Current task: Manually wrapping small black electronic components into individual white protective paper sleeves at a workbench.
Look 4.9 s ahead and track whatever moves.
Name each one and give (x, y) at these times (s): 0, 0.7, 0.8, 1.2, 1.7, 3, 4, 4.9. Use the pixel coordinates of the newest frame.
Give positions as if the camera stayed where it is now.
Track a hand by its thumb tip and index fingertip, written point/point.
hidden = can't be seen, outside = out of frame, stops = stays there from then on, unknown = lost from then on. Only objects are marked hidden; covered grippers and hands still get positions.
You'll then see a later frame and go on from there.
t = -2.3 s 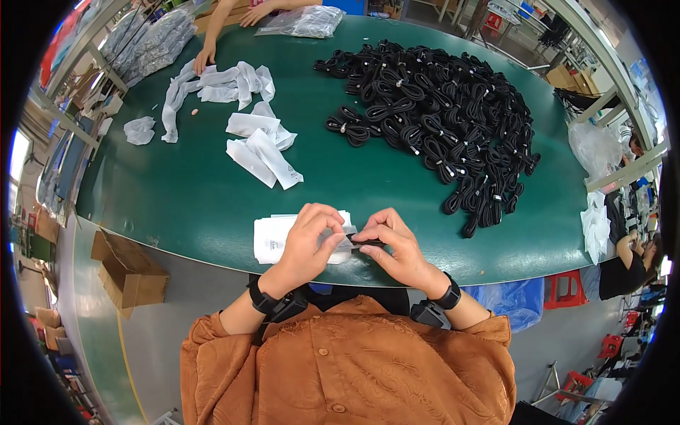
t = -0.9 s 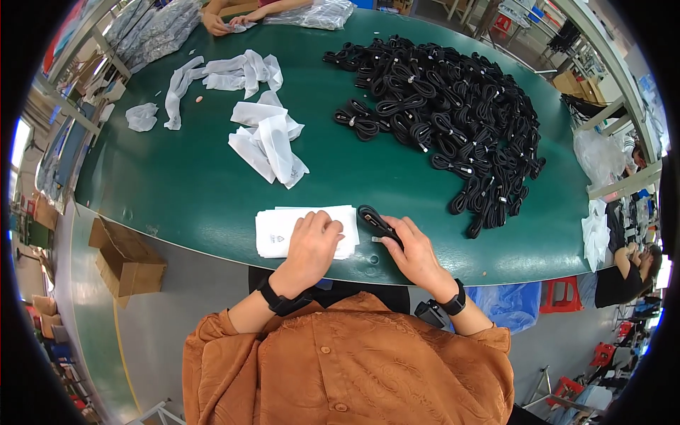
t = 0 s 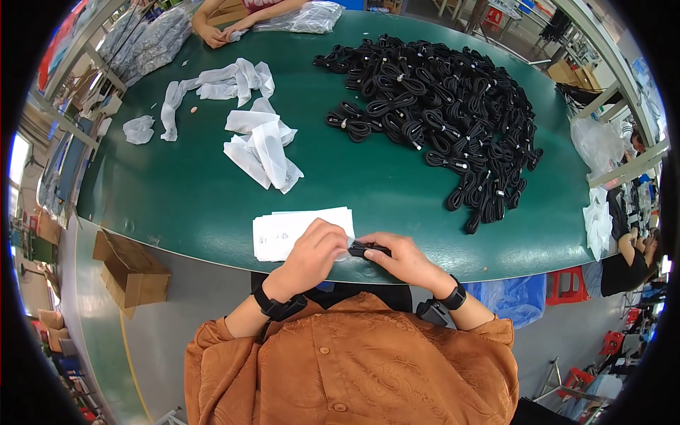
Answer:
black coiled cable: (369, 250) (356, 205) hidden hidden hidden hidden hidden hidden
white sleeve: (340, 253) (346, 208) (329, 185) (290, 149) stops
black coiled cable: (447, 161) (447, 161) (447, 161) (450, 161) (441, 173) (355, 251) (400, 219) (377, 228)
white sleeve: hidden hidden hidden hidden hidden (332, 246) (337, 238) (347, 243)
left hand: (343, 247)/(343, 245) (338, 194)/(336, 194) (303, 159)/(305, 155) (330, 237)/(331, 223) (339, 242)/(334, 238) (332, 234)/(330, 233) (335, 233)/(331, 230) (356, 224)/(349, 224)
right hand: (368, 255)/(359, 239) (367, 228)/(374, 206) (371, 219)/(373, 195) (428, 169)/(438, 161) (414, 194)/(427, 188) (373, 257)/(367, 251) (404, 235)/(409, 215) (386, 244)/(390, 224)

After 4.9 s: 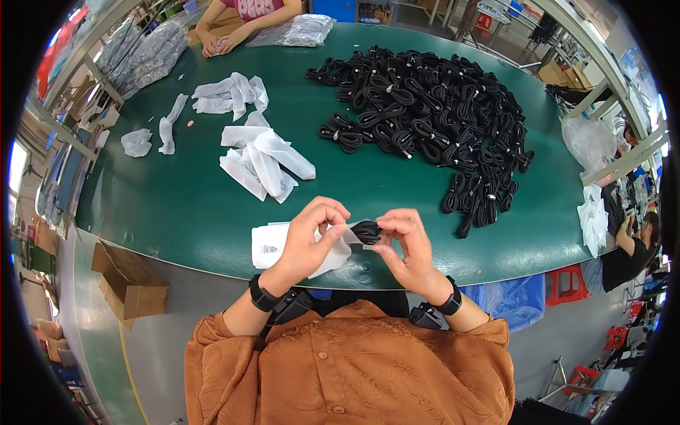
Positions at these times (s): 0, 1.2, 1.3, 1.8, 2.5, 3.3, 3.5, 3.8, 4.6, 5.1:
white sleeve: (338, 246) (278, 174) stops
black coiled cable: (453, 194) (351, 245) (346, 255) (358, 259) hidden hidden hidden hidden hidden hidden
white sleeve: hidden (329, 252) (328, 254) (337, 259) (266, 179) (229, 203) stops
black coiled cable: hidden hidden hidden (462, 226) (464, 218) (351, 259) (354, 261) (343, 263) hidden hidden
white sleeve: hidden hidden hidden hidden hidden (329, 255) (335, 261) (338, 266) (260, 135) (318, 151)
black coiled cable: hidden hidden hidden hidden (461, 198) (407, 182) (407, 182) (407, 182) (406, 181) (369, 221)
left hand: (345, 228)/(339, 229) (321, 247)/(318, 245) (319, 248)/(316, 246) (332, 252)/(329, 250) (309, 229)/(307, 215) (322, 250)/(320, 248) (328, 256)/(327, 254) (329, 255)/(328, 252) (249, 155)/(246, 143) (327, 254)/(324, 250)
right hand: (374, 246)/(377, 227) (380, 251)/(374, 242) (372, 259)/(365, 251) (358, 259)/(354, 245) (461, 222)/(467, 206) (361, 264)/(349, 252) (352, 264)/(344, 252) (351, 266)/(349, 262) (401, 198)/(401, 179) (386, 231)/(383, 218)

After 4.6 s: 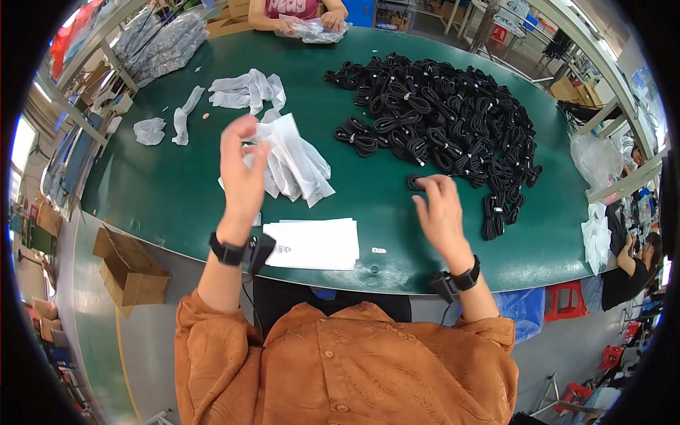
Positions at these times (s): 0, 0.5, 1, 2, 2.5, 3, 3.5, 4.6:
white sleeve: (278, 130) (334, 150) (334, 150) (334, 150) (334, 150) (334, 150) (334, 150) hidden
black coiled cable: (425, 184) (387, 220) (376, 244) (365, 252) (345, 198) hidden hidden hidden
white sleeve: hidden hidden hidden (344, 252) (333, 198) (295, 250) (208, 213) hidden
pile of filled white sleeves: (287, 161) (287, 161) (287, 161) (287, 161) (287, 161) (287, 161) (287, 161) (229, 112)
left hand: (277, 146)/(274, 134) (342, 250)/(340, 246) (343, 248)/(340, 246) (344, 244)/(343, 239) (328, 185)/(328, 187) (283, 202)/(307, 196) (182, 192)/(204, 182) (221, 151)/(210, 119)
right hand: (418, 200)/(420, 182) (401, 231)/(399, 219) (394, 258)/(386, 237) (372, 261)/(362, 244) (351, 214)/(350, 184) (301, 226)/(291, 224) (276, 199)/(278, 175) (233, 140)/(233, 106)

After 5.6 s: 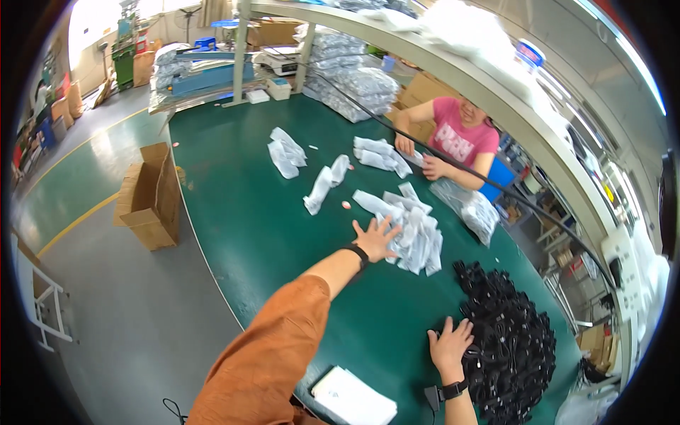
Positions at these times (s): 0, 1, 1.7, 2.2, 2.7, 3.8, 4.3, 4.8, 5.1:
pile of filled white sleeves: (409, 228) (477, 316) stops
black coiled cable: hidden (460, 415) outside outside (475, 417) hidden hidden hidden hidden
white sleeve: hidden hidden outside outside outside (465, 380) (455, 364) stops
left hand: (393, 257)/(400, 226) outside outside (446, 421)/(445, 419) (479, 413)/(474, 414) (470, 385)/(468, 367) outside/(429, 422) outside/(421, 424) outside
right hand: (440, 331)/(457, 313) (458, 423)/(468, 416) outside outside outside/(475, 424) (492, 415)/(497, 413) outside/(463, 421) outside outside

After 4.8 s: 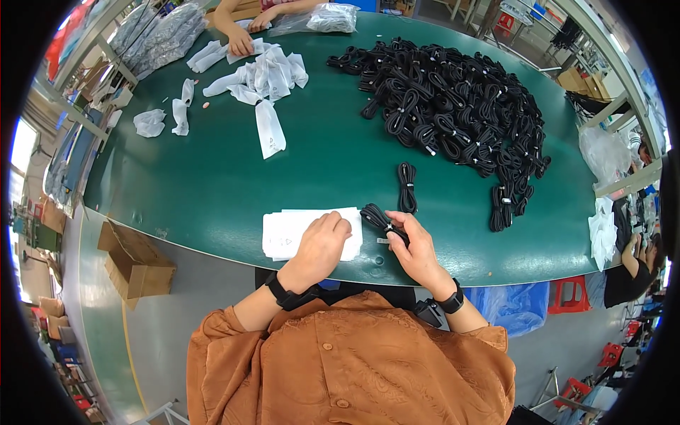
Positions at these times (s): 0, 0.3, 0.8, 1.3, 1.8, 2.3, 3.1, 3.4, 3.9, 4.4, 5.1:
black coiled cable: (384, 224) (383, 231) (363, 249) (364, 220) hidden hidden hidden hidden hidden hidden hidden
white sleeve: hidden hidden (341, 247) (348, 228) (284, 120) stops
black coiled cable: (407, 187) (407, 187) (407, 187) (407, 187) (410, 184) (365, 239) (327, 185) hidden hidden hidden hidden
white sleeve: hidden hidden hidden hidden hidden (336, 244) (327, 186) (278, 149) stops
black coiled cable: hidden hidden hidden hidden (498, 208) (498, 208) (498, 208) (498, 202) (414, 201) (368, 244) hidden
white sleeve: hidden hidden hidden hidden hidden hidden hidden hidden hidden (338, 242) (322, 173)
black coiled cable: hidden hidden hidden hidden (507, 204) (507, 204) (507, 204) (507, 199) (420, 190) (412, 194) (412, 194)
left hand: (346, 235)/(345, 230) (344, 238)/(341, 234) (341, 239)/(338, 237) (346, 209)/(342, 209) (326, 214)/(325, 199) (334, 237)/(331, 235) (306, 160)/(313, 161) (318, 206)/(313, 188) (341, 239)/(338, 235) (337, 236)/(332, 233) (295, 155)/(300, 153)
right hand: (391, 232)/(388, 215) (390, 237)/(387, 218) (376, 253)/(366, 238) (367, 237)/(364, 218) (410, 205)/(410, 186) (382, 249)/(379, 233) (402, 212)/(403, 192) (493, 213)/(505, 199) (438, 207)/(441, 199) (390, 248)/(389, 239) (397, 215)/(401, 194)

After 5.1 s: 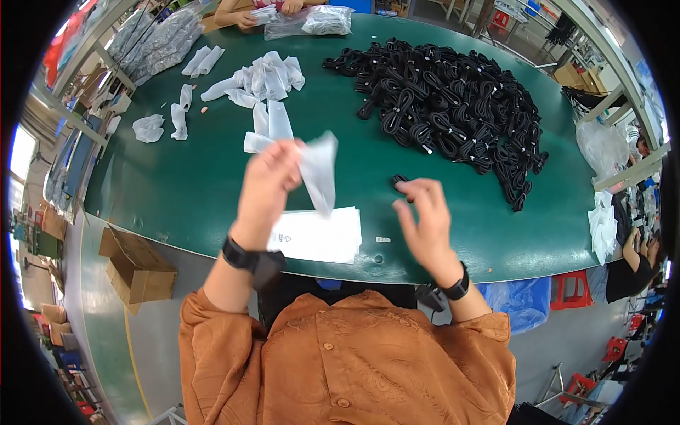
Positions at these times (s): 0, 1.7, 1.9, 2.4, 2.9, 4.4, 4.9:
white sleeve: (320, 172) (309, 122) stops
black coiled cable: (404, 186) (371, 240) (372, 243) (384, 247) (389, 219) hidden hidden
white sleeve: hidden (344, 242) (347, 247) (360, 240) (358, 219) (288, 132) (288, 132)
left hand: (294, 154)/(299, 152) (342, 235)/(340, 233) (347, 240)/(346, 237) (356, 247)/(357, 242) (361, 211)/(356, 207) (332, 232)/(331, 230) (333, 234)/(331, 232)
right hand: (393, 210)/(397, 190) (385, 250)/(378, 235) (381, 252)/(374, 238) (379, 236)/(374, 238) (382, 223)/(383, 212) (388, 258)/(396, 251) (392, 248)/(397, 245)

